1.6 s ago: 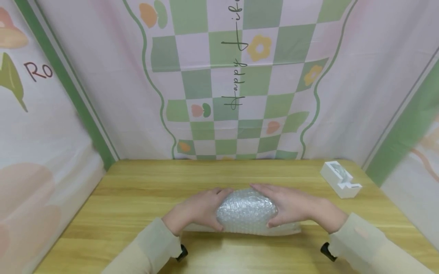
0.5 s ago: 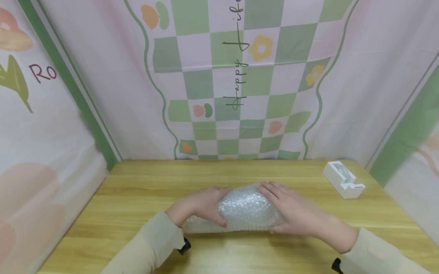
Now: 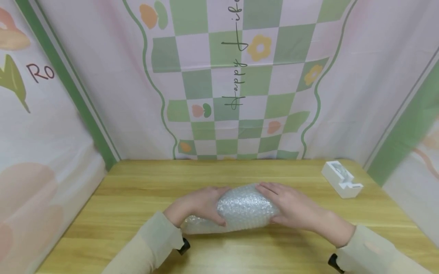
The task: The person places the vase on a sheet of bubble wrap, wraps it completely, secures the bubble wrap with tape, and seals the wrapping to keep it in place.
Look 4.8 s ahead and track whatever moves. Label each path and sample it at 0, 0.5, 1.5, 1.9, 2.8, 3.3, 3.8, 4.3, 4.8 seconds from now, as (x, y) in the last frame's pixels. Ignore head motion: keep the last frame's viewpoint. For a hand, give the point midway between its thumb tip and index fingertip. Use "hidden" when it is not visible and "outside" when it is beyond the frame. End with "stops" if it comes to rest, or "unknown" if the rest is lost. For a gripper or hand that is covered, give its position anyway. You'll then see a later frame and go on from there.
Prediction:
right hand: (272, 203) (267, 204) (266, 202) (266, 202) (266, 199) (263, 197) (262, 194) (261, 200) (264, 204)

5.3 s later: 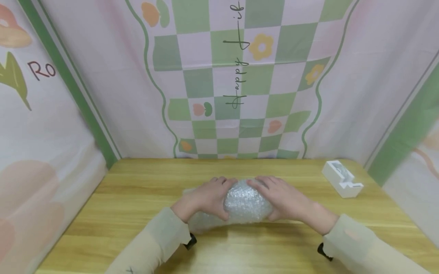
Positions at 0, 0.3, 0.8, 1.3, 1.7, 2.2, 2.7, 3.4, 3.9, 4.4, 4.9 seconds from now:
left hand: (242, 198) (242, 199) (241, 201) (241, 202) (241, 203) (240, 202) (239, 201) (240, 204) (240, 202) (241, 204) (247, 208)

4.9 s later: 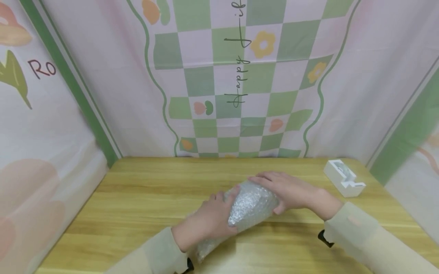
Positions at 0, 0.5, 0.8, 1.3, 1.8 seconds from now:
right hand: (271, 195) (271, 196) (275, 194) (288, 188) (303, 181)

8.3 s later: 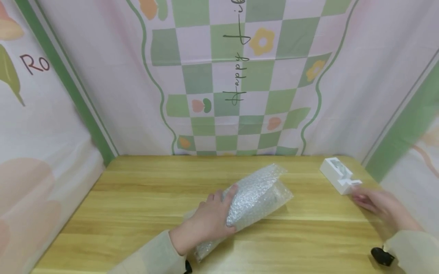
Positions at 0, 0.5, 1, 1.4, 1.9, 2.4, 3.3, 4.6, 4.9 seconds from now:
strip of clear tape: hidden hidden hidden hidden (310, 180) (287, 195) (249, 208) (243, 208) (245, 209)

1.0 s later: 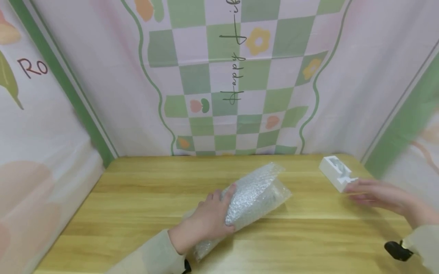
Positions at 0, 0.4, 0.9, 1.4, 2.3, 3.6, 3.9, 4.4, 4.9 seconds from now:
strip of clear tape: hidden hidden (308, 179) (285, 193) (246, 207) (241, 207) (243, 208) (244, 211) (246, 213)
left hand: (245, 206) (245, 206) (245, 206) (245, 206) (246, 206) (248, 200) stops
right hand: (359, 190) (351, 187) (329, 187) (304, 196) (262, 212) (254, 209) (257, 212) (259, 215) (260, 218)

